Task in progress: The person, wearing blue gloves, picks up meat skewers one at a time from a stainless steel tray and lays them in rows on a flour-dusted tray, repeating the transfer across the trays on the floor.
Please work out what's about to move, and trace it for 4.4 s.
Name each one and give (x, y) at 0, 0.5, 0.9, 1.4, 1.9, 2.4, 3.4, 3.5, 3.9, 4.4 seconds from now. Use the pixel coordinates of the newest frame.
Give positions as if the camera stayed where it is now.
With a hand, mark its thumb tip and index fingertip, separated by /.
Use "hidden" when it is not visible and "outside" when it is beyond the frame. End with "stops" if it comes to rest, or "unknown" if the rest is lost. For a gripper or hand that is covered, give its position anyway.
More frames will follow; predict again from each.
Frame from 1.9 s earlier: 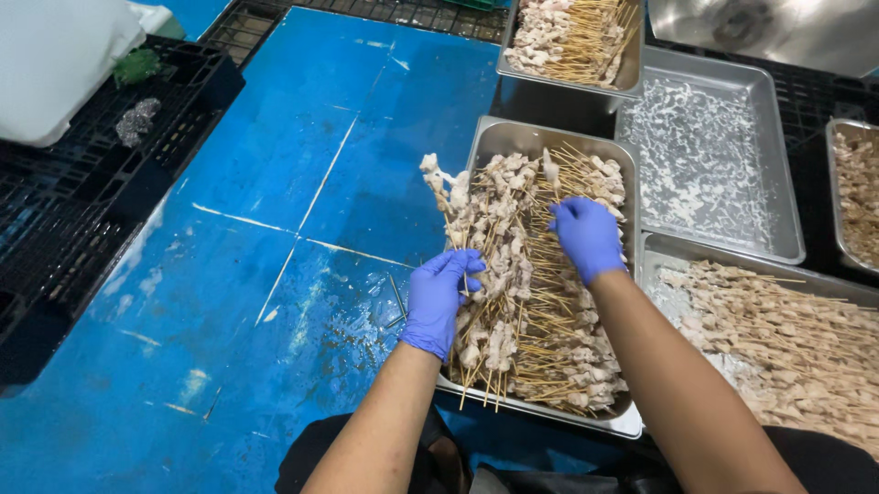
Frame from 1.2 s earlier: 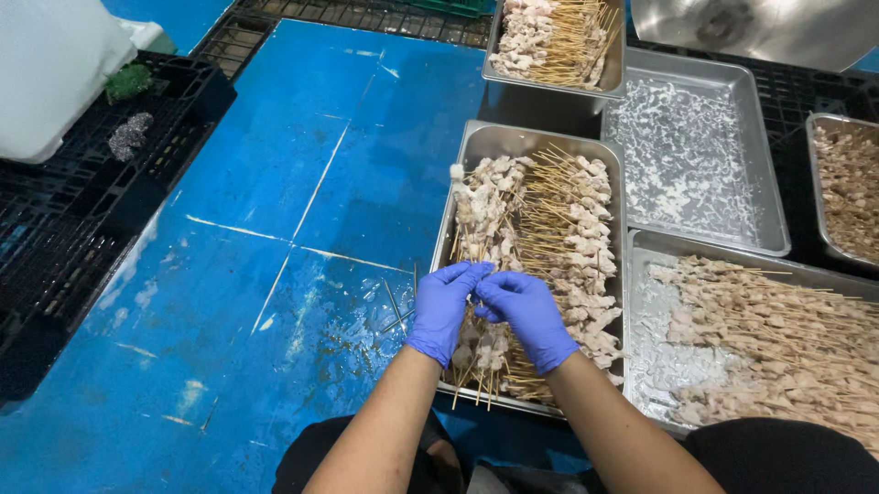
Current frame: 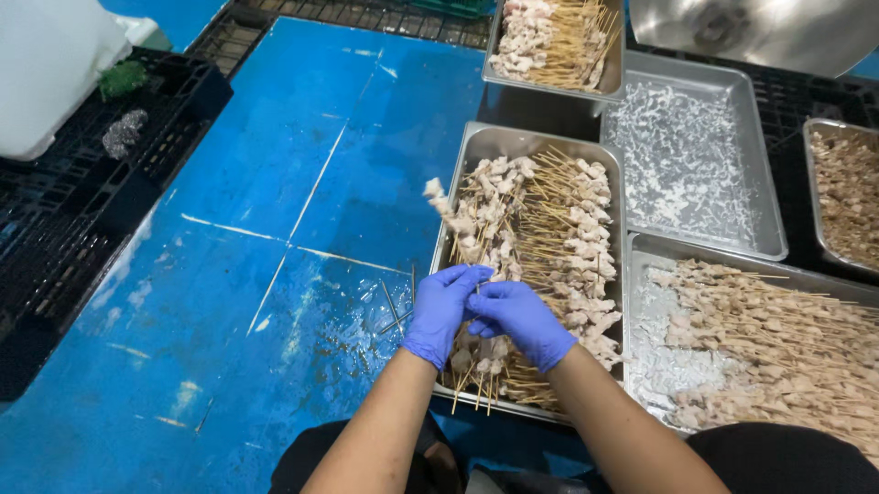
bunch of meat skewers: hidden hidden hidden hidden hidden hidden (738, 287) (745, 284) (661, 276) (567, 284)
left hand: (476, 272)/(486, 272) (476, 278)/(487, 278) (488, 280)/(497, 284) (498, 296)/(504, 304) (525, 340)/(517, 330) (546, 347)/(530, 327) (566, 335)/(559, 314) (575, 338)/(567, 319) (624, 390)/(610, 391) (575, 365)/(579, 374)
right hand: (472, 297)/(466, 307) (507, 281)/(489, 291) (502, 209)/(491, 226) (495, 183)/(486, 201) (687, 267)/(686, 267) (779, 283)/(768, 272) (755, 293)/(765, 298) (768, 293)/(776, 295) (699, 305)/(685, 320) (593, 336)/(574, 343)

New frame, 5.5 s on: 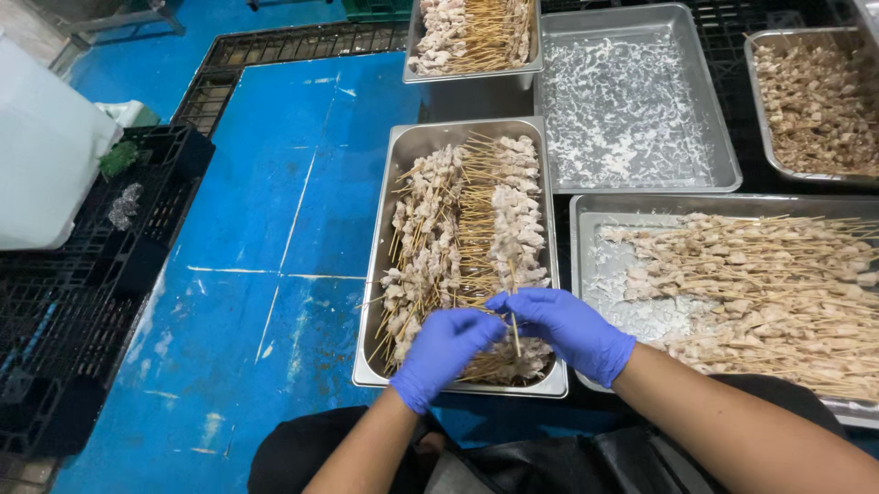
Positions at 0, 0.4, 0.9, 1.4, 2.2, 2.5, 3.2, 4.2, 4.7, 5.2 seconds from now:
bunch of meat skewers: (510, 258) (506, 256) (512, 253) (481, 257) (457, 259) (492, 236) (454, 288) hidden hidden hidden
left hand: (496, 327)/(500, 334) (490, 324)/(499, 331) (403, 303)/(392, 318) (480, 307)/(491, 309) (466, 311)/(469, 319) (420, 308)/(412, 306) (425, 355)/(426, 352) (448, 305)/(443, 296) (448, 290)/(441, 282) (432, 295)/(428, 287)
right hand: (513, 302)/(495, 308) (510, 294)/(496, 302) (532, 283)/(513, 295) (500, 321)/(481, 336) (507, 307)/(495, 327) (523, 294)/(507, 316) (482, 338)/(471, 358) (681, 232)/(671, 223) (672, 232)/(672, 232) (676, 230)/(669, 232)

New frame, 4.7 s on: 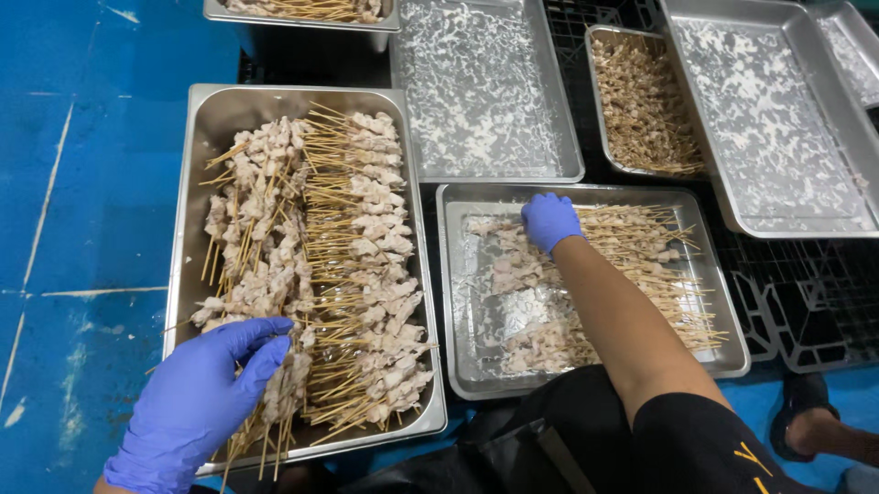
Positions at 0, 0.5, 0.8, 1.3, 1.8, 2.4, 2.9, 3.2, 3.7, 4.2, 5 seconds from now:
bunch of meat skewers: hidden hidden hidden hidden hidden hidden (566, 227) (580, 235) (483, 274) (327, 336) (370, 316)
left hand: (290, 341)/(280, 324) (266, 354)/(261, 335) (267, 349)/(261, 333) (275, 343)/(268, 326) (279, 348)/(270, 332) (288, 343)/(279, 328) (288, 351)/(281, 333) (307, 366)/(299, 341) (410, 421)/(416, 411) (372, 400)/(383, 389) (253, 338)/(266, 345)
right hand: (528, 223)/(527, 223) (531, 222)/(525, 222) (531, 217)/(527, 215) (535, 223)/(531, 221) (567, 221)/(552, 209) (576, 225)/(581, 210) (589, 235)/(590, 232) (602, 244)/(608, 242) (511, 319)/(489, 316) (375, 389)/(353, 375) (417, 332)/(417, 354)

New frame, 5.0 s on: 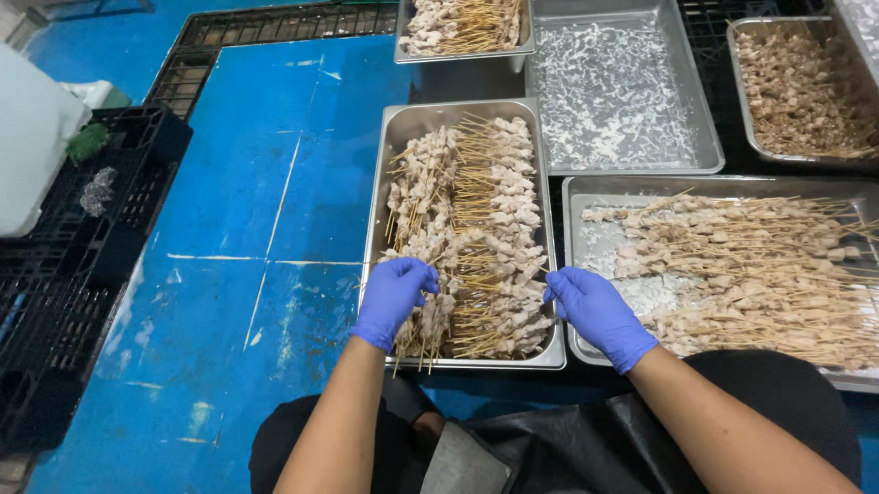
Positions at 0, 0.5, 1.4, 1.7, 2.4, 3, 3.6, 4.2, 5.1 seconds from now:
bunch of meat skewers: hidden hidden hidden hidden (665, 254) (666, 258) (661, 261) (649, 263) (460, 243)
left hand: (427, 268)/(434, 276) (417, 272)/(410, 284) (435, 303)/(419, 300) (451, 290)/(432, 295) (454, 290)/(435, 293) (453, 289)/(437, 294) (458, 285)/(445, 291) (466, 290)/(456, 291) (473, 292)/(480, 296)
right hand: (549, 274)/(548, 297) (532, 288)/(518, 301) (675, 225)/(679, 209) (708, 281)/(706, 231) (705, 255)/(705, 239) (705, 256)/(708, 251) (703, 268)/(704, 259) (680, 269)/(698, 282) (492, 293)/(486, 308)

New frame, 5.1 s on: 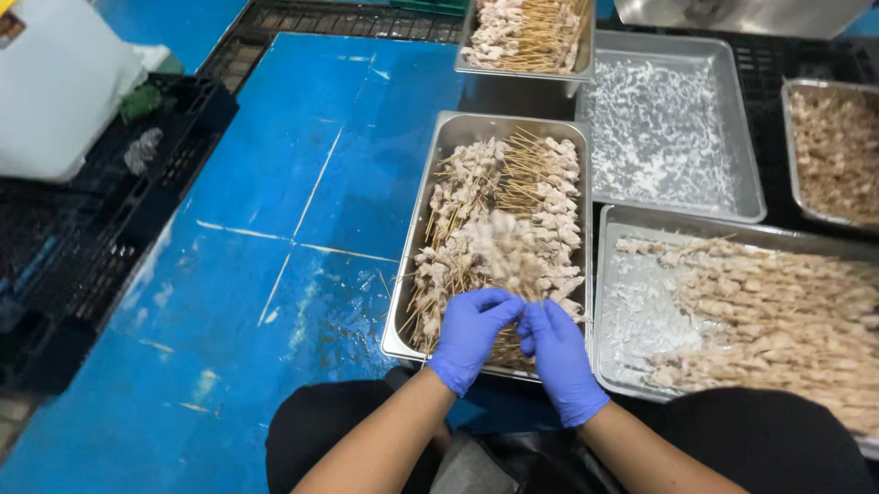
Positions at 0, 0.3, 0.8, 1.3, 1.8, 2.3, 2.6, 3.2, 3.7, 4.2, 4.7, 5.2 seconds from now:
bunch of meat skewers: (508, 254) (523, 252) (567, 255) (526, 270) (527, 271) (512, 280) (531, 279) (519, 291) (528, 289) (483, 293) hidden hidden
left hand: (516, 303)/(520, 308) (494, 300)/(500, 307) (453, 284)/(441, 283) (510, 305)/(515, 312) (435, 291)/(417, 294) (511, 310)/(512, 318) (455, 303)/(454, 306) (491, 312)/(488, 314) (460, 297)/(463, 304) (412, 289)/(402, 291) (443, 296)/(437, 289) (481, 284)/(475, 275)
right hand: (532, 307)/(523, 321) (539, 298)/(529, 308) (576, 299)/(564, 312) (535, 323)/(518, 331) (534, 320)/(516, 330) (516, 333)/(500, 340) (525, 326)/(505, 330) (513, 337)/(494, 344) (516, 329)/(494, 340) (482, 327)/(463, 338) (555, 302)/(552, 299) (690, 253)/(682, 250)

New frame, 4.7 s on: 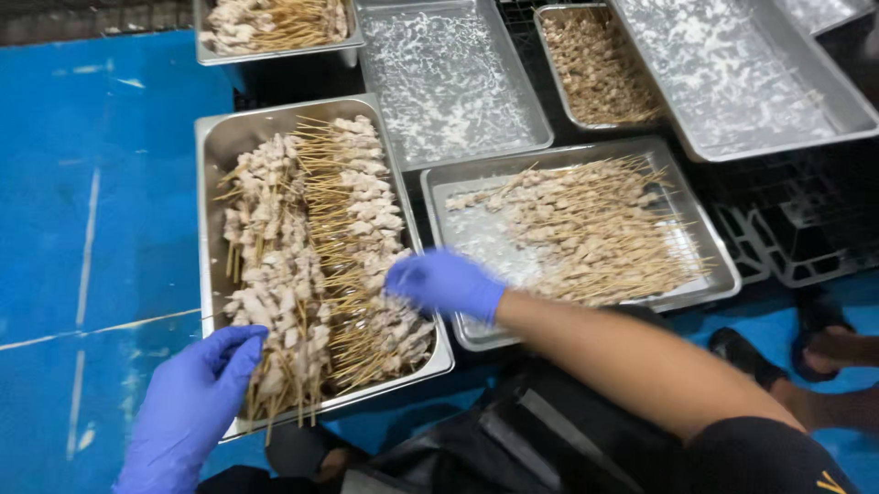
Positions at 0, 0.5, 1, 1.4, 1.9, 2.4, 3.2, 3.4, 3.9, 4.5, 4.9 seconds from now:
meat skewer: hidden hidden hidden hidden hidden (527, 176) (523, 177) (517, 177) (507, 174) (236, 245) (232, 218)
left hand: (257, 345)/(254, 335) (305, 308)/(299, 297) (318, 336)/(317, 317) (297, 294)/(296, 279) (226, 262)/(226, 256) (259, 255)/(257, 250) (263, 255)/(256, 257) (265, 252)/(259, 253) (202, 258)/(205, 255) (152, 301)/(161, 300) (162, 298)/(174, 296)
right hand: (394, 291)/(392, 287) (508, 187)/(501, 187) (542, 160)/(539, 159) (548, 167)/(546, 167) (547, 172)/(557, 164) (546, 173)/(555, 166) (547, 181)/(554, 178) (539, 182)/(545, 177) (534, 168)/(534, 179) (250, 273)/(251, 280) (225, 241)/(227, 244)

